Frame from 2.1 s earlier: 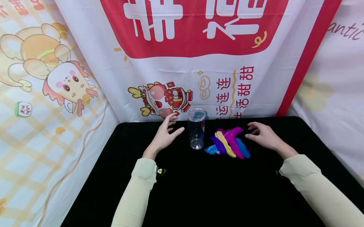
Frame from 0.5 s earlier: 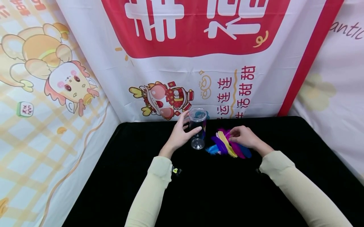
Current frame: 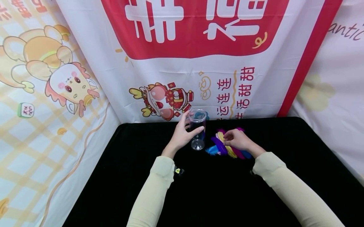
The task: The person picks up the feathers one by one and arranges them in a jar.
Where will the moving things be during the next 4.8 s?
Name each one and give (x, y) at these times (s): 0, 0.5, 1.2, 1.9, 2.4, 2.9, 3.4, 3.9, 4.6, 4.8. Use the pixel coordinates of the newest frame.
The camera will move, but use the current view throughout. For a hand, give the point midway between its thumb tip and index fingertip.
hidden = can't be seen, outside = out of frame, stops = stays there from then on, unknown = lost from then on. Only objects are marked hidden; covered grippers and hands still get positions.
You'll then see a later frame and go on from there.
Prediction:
purple feather: (220, 146) (219, 146) (218, 144) (220, 131) (223, 125) (223, 119) (222, 112) (221, 104) (214, 98) (212, 99)
right hand: (221, 141) (217, 143) (217, 143) (219, 132) (221, 126) (222, 119) (221, 113) (221, 106) (213, 103) (211, 103)

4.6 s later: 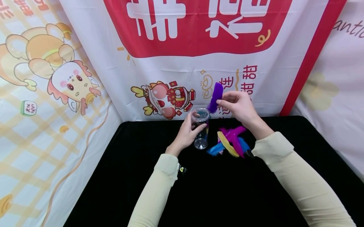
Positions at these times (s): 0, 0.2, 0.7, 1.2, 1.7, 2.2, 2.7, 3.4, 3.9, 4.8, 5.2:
purple feather: (216, 97) (214, 98) (210, 102) (206, 106) (203, 107) (201, 136) stops
right hand: (215, 101) (213, 102) (208, 107) (205, 111) (201, 111) (202, 111) (209, 112) (217, 119) (220, 125) (224, 132) (224, 135)

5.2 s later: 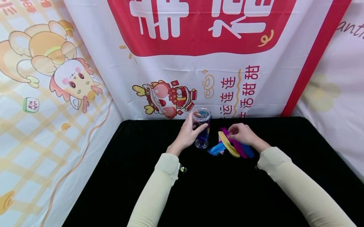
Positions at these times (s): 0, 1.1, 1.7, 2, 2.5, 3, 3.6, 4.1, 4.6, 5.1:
yellow feather: (229, 145) (228, 145) (228, 145) (228, 143) (227, 139) (226, 135) (227, 130) (226, 126) (225, 119) (223, 113)
right hand: (225, 135) (222, 141) (223, 141) (224, 137) (224, 134) (225, 130) (226, 126) (225, 122) (224, 115) (222, 108)

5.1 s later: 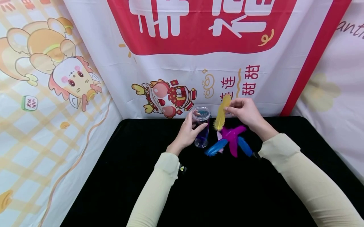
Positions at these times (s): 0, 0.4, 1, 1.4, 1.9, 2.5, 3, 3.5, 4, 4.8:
yellow feather: (222, 112) (219, 106) (216, 98) (212, 95) (208, 102) (205, 108) (203, 133) stops
right hand: (222, 108) (219, 102) (216, 93) (213, 91) (207, 99) (204, 106) (202, 110) (206, 109) (213, 111) (221, 117)

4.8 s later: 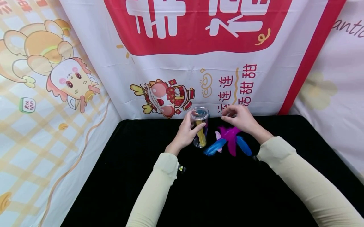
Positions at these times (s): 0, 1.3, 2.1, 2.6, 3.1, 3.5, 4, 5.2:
right hand: (219, 116) (230, 127) (235, 133) (237, 137) (236, 138) stops

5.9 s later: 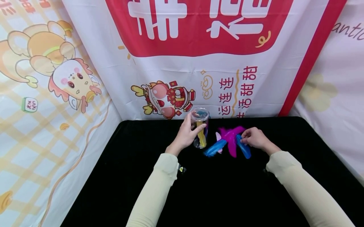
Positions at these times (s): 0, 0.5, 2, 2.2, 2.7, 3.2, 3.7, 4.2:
blue feather: (243, 147) (243, 147) (241, 144) (241, 143) (240, 141) (240, 140) stops
right hand: (238, 141) (238, 140) (237, 137) (237, 136) (235, 135) (236, 134) (235, 132) (234, 131)

